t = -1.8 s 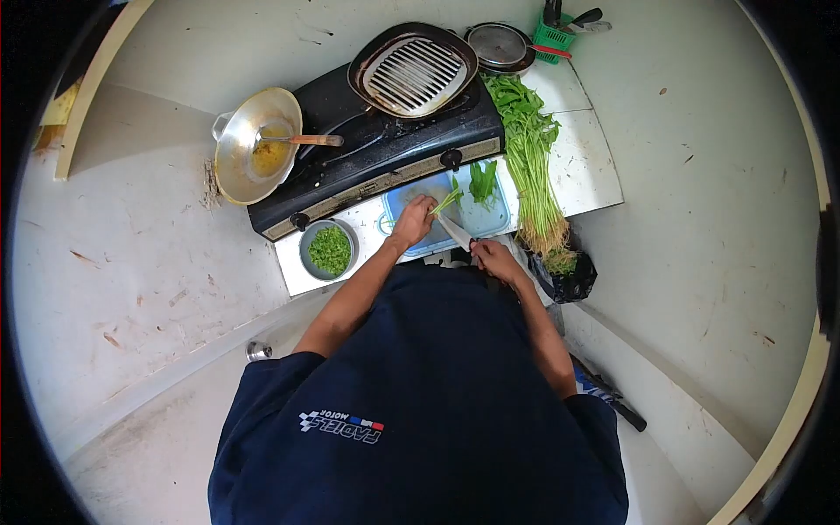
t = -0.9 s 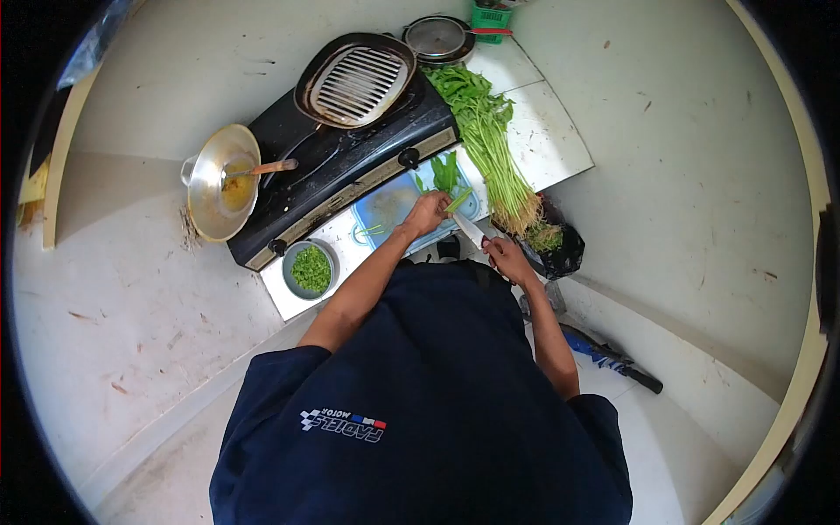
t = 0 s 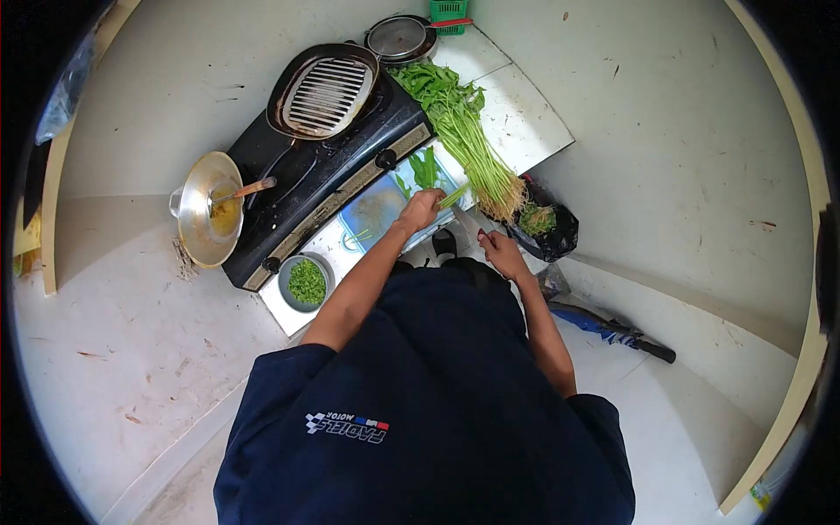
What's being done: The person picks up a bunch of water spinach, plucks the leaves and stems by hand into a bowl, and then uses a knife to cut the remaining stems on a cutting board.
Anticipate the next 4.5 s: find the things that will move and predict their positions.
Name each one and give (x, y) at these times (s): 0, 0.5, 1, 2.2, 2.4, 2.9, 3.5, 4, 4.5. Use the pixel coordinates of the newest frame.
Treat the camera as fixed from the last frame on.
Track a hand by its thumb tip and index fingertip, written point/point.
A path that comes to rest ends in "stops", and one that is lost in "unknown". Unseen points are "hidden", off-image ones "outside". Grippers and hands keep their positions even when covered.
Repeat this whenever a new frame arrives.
kitchen knife with red handle: (474, 230) (485, 228) (467, 215) (394, 220) (396, 229) (393, 224) stops
left hand: (439, 206)/(444, 197) (423, 210)/(429, 198) (383, 225)/(384, 216) (368, 229)/(369, 222) stops
right hand: (481, 236)/(485, 246) (492, 238)/(501, 244) (479, 228)/(486, 231) (407, 231)/(415, 222) (407, 242)/(412, 231) (402, 235)/(411, 229) (399, 240)/(408, 233) stops

